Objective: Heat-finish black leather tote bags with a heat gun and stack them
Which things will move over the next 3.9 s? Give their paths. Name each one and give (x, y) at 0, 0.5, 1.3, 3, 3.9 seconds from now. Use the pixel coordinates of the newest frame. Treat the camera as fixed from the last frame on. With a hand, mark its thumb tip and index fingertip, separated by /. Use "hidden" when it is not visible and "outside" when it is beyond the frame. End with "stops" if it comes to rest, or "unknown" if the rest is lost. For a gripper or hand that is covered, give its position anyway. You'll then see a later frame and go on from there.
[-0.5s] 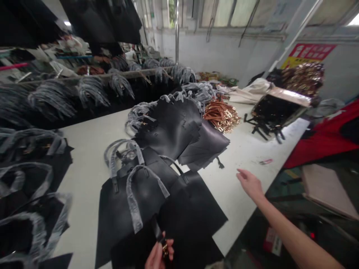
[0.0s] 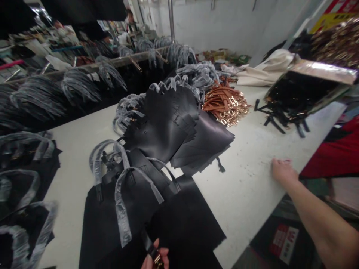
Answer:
pink-handled thread snips: (283, 161) (248, 183) (149, 246) (142, 241) (144, 245)

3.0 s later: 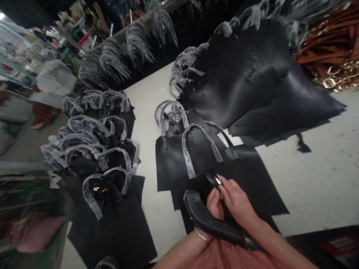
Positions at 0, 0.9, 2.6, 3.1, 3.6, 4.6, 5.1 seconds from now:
black heat gun with hose: (213, 225) (213, 225) (213, 225) (213, 225) (213, 225) (247, 204) (233, 209)
pink-handled thread snips: (220, 182) (220, 186) (222, 188) (222, 187) (273, 170) (320, 184) (320, 184)
black tote panel with buckle strap: hidden (211, 205) hidden (212, 206) (212, 206) (210, 210) (211, 215)
right hand: (222, 186)/(217, 179) (224, 190)/(218, 186) (223, 191)/(221, 187) (223, 188)/(222, 186) (271, 171)/(273, 169) (235, 213)/(231, 190) (216, 222)/(210, 205)

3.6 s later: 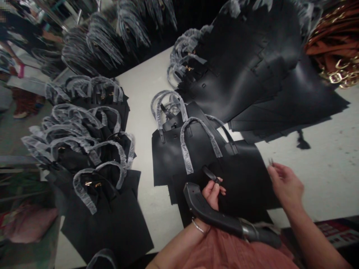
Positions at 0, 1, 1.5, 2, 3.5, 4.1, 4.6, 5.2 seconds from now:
black heat gun with hose: (214, 217) (240, 208) (220, 221) (227, 217) (221, 236) (216, 224) (201, 217) (204, 215)
pink-handled thread snips: (273, 167) (322, 174) stops
black tote panel with buckle strap: (210, 202) (208, 206) (209, 210) (205, 211) (208, 215) (208, 207) (205, 203) (206, 202)
left hand: (218, 183)/(220, 180) (199, 187)/(205, 183) (198, 195)/(202, 195) (187, 189)/(187, 183) (189, 192)/(197, 194) (172, 178)/(170, 175) (173, 175)/(177, 175) (165, 174)/(169, 175)
right hand: (271, 168)/(272, 165) (235, 211)/(230, 187) (215, 220)/(209, 201) (220, 214)/(222, 192) (214, 226)/(214, 221) (205, 216)/(208, 197) (195, 215)/(199, 198) (197, 214)/(202, 200)

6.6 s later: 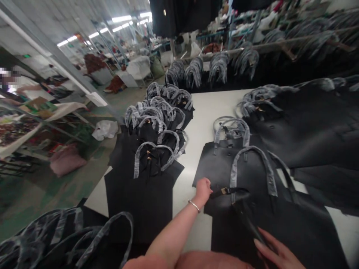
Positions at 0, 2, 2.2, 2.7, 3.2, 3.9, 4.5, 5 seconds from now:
black heat gun with hose: hidden hidden outside outside (300, 267) (304, 244) (268, 223) (251, 211)
black tote panel with buckle strap: (252, 232) (228, 202) (245, 208) (240, 221) (239, 222) (238, 221) (236, 221) (234, 219)
left hand: (211, 184)/(212, 185) (222, 168)/(225, 167) (252, 175)/(248, 169) (253, 225)/(260, 217) (254, 229)/(256, 216) (254, 229)/(256, 219) (254, 229)/(255, 221) (251, 228)/(252, 225)

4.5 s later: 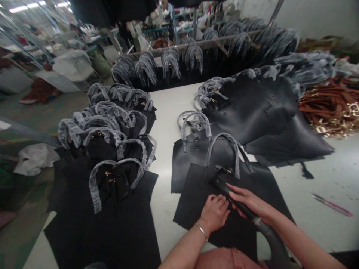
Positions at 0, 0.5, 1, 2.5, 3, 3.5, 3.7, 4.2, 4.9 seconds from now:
black heat gun with hose: (238, 202) (225, 198) (228, 198) (198, 183) (215, 198) (235, 215) (244, 223) (258, 222) (298, 236)
black tote panel with buckle strap: (216, 209) (214, 207) (215, 206) hidden (197, 189) (114, 236) (118, 239) (122, 231) (122, 231)
right hand: (228, 191)/(225, 184) (211, 188)/(209, 181) (217, 191)/(214, 178) (189, 179)/(192, 170) unknown

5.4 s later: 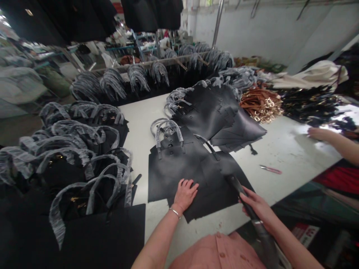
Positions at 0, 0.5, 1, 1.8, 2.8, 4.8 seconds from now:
black heat gun with hose: (250, 207) (242, 199) (224, 190) (228, 182) (201, 197) hidden
black tote panel with wrapped handle: (178, 171) (188, 187) (192, 199) (195, 202) (196, 199) (170, 164)
left hand: (196, 190)/(199, 185) (224, 220)/(225, 209) (203, 205)/(198, 188) (208, 214)/(202, 194) (213, 209)/(210, 192) unknown
right hand: (240, 194)/(241, 187) (238, 195)/(238, 183) (213, 182)/(213, 174) (216, 169)/(216, 167) (189, 191)/(190, 184) (158, 189)/(160, 178)

